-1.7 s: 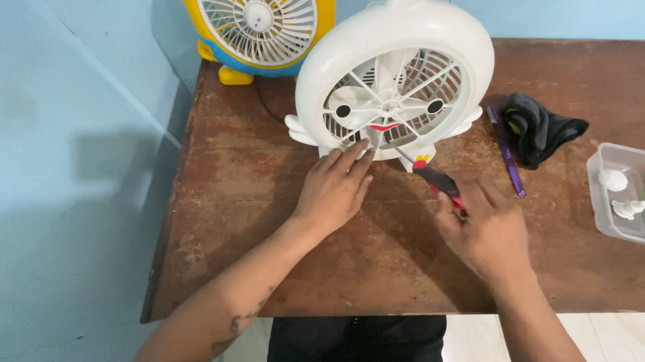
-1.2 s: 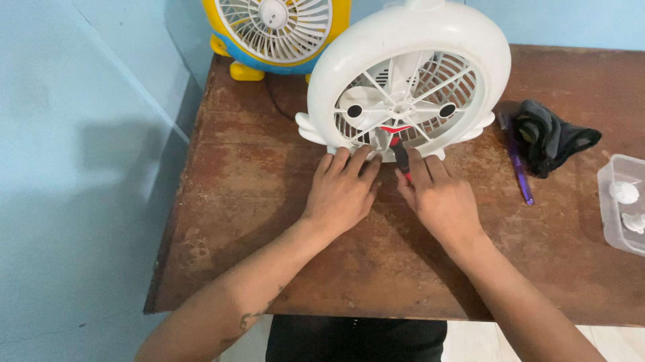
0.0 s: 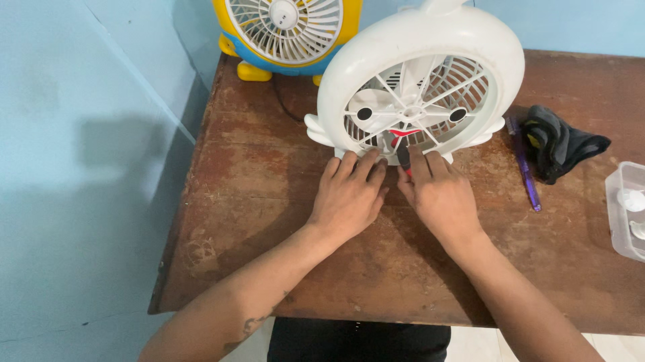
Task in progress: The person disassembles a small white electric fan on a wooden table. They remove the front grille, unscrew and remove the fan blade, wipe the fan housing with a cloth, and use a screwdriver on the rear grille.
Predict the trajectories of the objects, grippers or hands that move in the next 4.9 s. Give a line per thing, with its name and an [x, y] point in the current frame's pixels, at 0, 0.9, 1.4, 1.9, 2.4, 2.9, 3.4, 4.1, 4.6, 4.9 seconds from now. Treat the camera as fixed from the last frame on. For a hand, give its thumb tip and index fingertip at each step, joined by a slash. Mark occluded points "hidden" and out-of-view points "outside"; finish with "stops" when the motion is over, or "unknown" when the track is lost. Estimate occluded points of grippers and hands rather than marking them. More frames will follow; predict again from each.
white duck-shaped fan: [418, 88] [418, 88] [418, 88] [418, 88] [418, 88] [418, 88] [418, 88] [402, 93] [408, 91] [408, 91]
red and black screwdriver: [403, 153] [511, 209] [627, 233] outside outside outside [559, 168] [483, 200] [474, 204] [474, 204]
gray and yellow cloth: [560, 144] [560, 144] [560, 144] [560, 144] [560, 144] [560, 144] [560, 144] [560, 144] [556, 142] [492, 174]
left hand: [382, 192]/[379, 165] [413, 185]/[409, 159] [484, 178]/[485, 164] [599, 214]/[604, 210] outside [478, 215]/[484, 200] [403, 200]/[414, 157] [404, 193]/[404, 157] [412, 208]/[418, 161] [411, 199]/[414, 148]
right hand: [402, 173]/[415, 148] [486, 222]/[501, 204] [559, 246]/[569, 235] outside outside [581, 235]/[599, 221] [568, 108]/[545, 114] [458, 169]/[474, 160] [577, 149]/[583, 133] [554, 165]/[544, 159]

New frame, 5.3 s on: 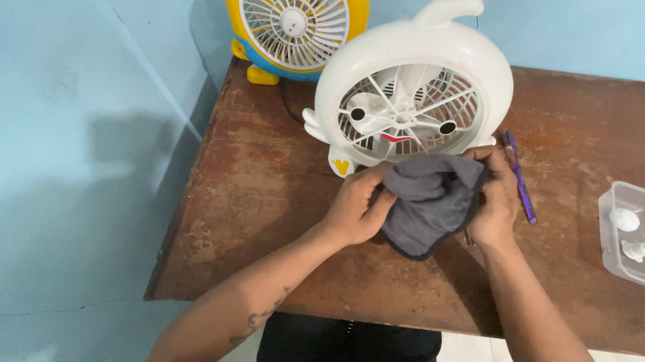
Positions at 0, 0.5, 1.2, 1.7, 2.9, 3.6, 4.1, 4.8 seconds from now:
white duck-shaped fan: [410, 98] [410, 98] [407, 101] [402, 103] [415, 98] [410, 99] [427, 95] [424, 97]
gray and yellow cloth: [431, 201] [411, 204] [466, 63] [429, 60] [483, 38] [452, 72] [400, 131] [394, 159]
left hand: [394, 189]/[406, 176] [403, 186]/[396, 168] [359, 146]/[348, 71] [358, 150]/[349, 76] [386, 170]/[365, 88] [378, 162]/[358, 88] [368, 156]/[344, 84] [374, 144]/[366, 87]
right hand: [472, 168]/[464, 158] [410, 200]/[421, 175] [461, 72]/[481, 41] [440, 64]/[429, 43] [473, 66]/[516, 9] [460, 67]/[464, 35] [420, 128]/[427, 104] [391, 159]/[404, 138]

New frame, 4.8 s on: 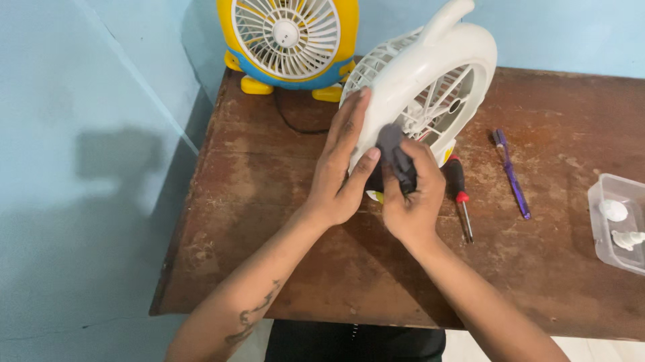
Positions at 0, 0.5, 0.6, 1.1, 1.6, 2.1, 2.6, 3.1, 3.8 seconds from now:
gray and yellow cloth: [393, 161] [443, 113] [430, 128] [438, 159] [404, 177] [401, 196] [400, 193] [392, 178] [408, 168]
left hand: [373, 148]/[362, 94] [346, 170]/[371, 109] [348, 178]/[373, 112] [376, 182]/[381, 112] [358, 178]/[378, 115] [366, 193]/[377, 119] [379, 190]/[377, 119] [371, 185]/[369, 115] [366, 187]/[364, 115]
right hand: [389, 161]/[400, 140] [449, 104]/[460, 85] [432, 126]/[443, 110] [441, 155]/[450, 136] [392, 191]/[375, 178] [404, 193]/[397, 178] [403, 190]/[396, 177] [392, 173]/[381, 163] [396, 176]/[389, 165]

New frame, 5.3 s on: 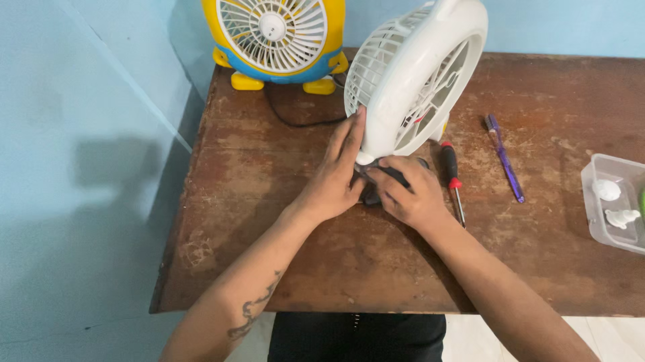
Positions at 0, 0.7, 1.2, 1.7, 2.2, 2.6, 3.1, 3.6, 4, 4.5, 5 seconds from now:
white duck-shaped fan: [415, 82] [417, 83] [408, 82] [412, 82] [414, 83] [405, 86] [406, 81] [402, 86] [408, 85] stops
red and black screwdriver: [453, 183] [453, 183] [478, 177] [510, 191] stops
gray and yellow cloth: [388, 181] [414, 174] [423, 163] [409, 165] [366, 168] [409, 151] [349, 146] [407, 167] [411, 102] [443, 99] [439, 125]
left hand: [366, 176]/[361, 110] [376, 164]/[355, 106] [345, 148]/[320, 82] [368, 158]/[323, 90] [364, 162]/[325, 94] [340, 143]/[310, 82] [341, 133]/[326, 83] [350, 125]/[330, 78] [403, 38]/[416, 4] [418, 58]/[412, 15] [413, 52]/[408, 16]
right hand: [381, 186]/[371, 173] [378, 202]/[372, 187] [418, 159]/[421, 141] [418, 158]/[409, 140] [371, 153]/[368, 136] [415, 126]/[420, 106] [354, 127]/[356, 111] [416, 156]/[401, 139] [409, 86]/[402, 76] [456, 76]/[455, 63] [460, 113]/[464, 99]

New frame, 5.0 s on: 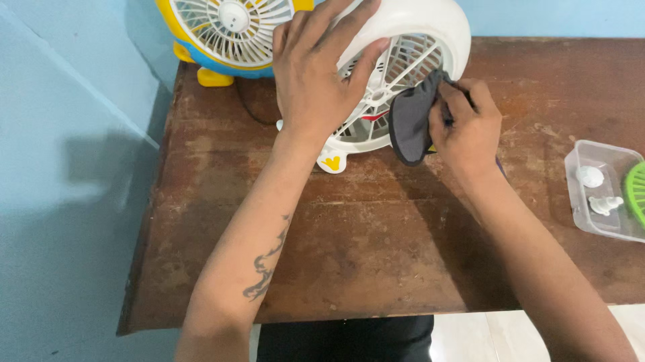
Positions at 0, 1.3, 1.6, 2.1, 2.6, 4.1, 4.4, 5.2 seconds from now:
white duck-shaped fan: [378, 75] [376, 70] [374, 73] [368, 72] [368, 71] [357, 70] [354, 68] [371, 75]
gray and yellow cloth: [418, 119] [402, 172] [415, 171] [413, 176] [416, 173] [400, 175] [399, 170] [397, 169]
left hand: [381, 43]/[372, 3] [361, 163]/[376, 140] [358, 159]/[373, 143] [358, 153]/[368, 143] [358, 155]/[376, 138] [350, 149]/[383, 131] [344, 153]/[379, 129] [350, 164]/[371, 141]
right hand: [440, 105]/[443, 91] [403, 155]/[410, 141] [423, 153]/[430, 135] [420, 159]/[420, 148] [425, 150]/[427, 139] [391, 175]/[390, 168] [395, 165]/[387, 152] [402, 162]/[396, 141]

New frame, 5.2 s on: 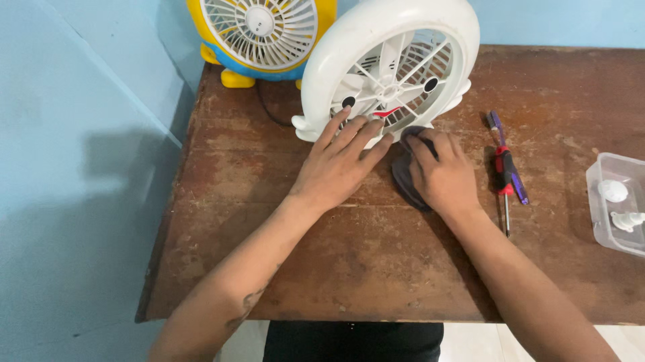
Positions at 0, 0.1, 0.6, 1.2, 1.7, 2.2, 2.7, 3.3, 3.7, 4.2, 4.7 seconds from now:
white duck-shaped fan: [388, 72] [388, 72] [394, 65] [392, 69] [395, 62] [399, 65] [395, 62] [388, 57] [387, 57] [381, 69] [379, 73]
gray and yellow cloth: [410, 168] [407, 171] [357, 177] [359, 183] [354, 176] [342, 176] [337, 179] [346, 183] [370, 153] [398, 37] [318, 146]
left hand: [363, 161]/[385, 139] [355, 163]/[371, 141] [338, 168]/[325, 127] [336, 176]/[346, 133] [333, 175]/[315, 136] [328, 174]/[313, 136] [328, 176]/[314, 145] [318, 142]/[277, 110] [337, 150]/[319, 119] [346, 150]/[328, 139] [308, 166]/[299, 144]
right hand: [416, 161]/[411, 140] [412, 167]/[407, 146] [363, 159]/[357, 140] [370, 167]/[360, 145] [361, 157]/[350, 140] [344, 161]/[336, 146] [333, 167]/[330, 148] [351, 177]/[347, 150] [378, 139]/[378, 117] [407, 18]/outside [317, 143]/[295, 125]

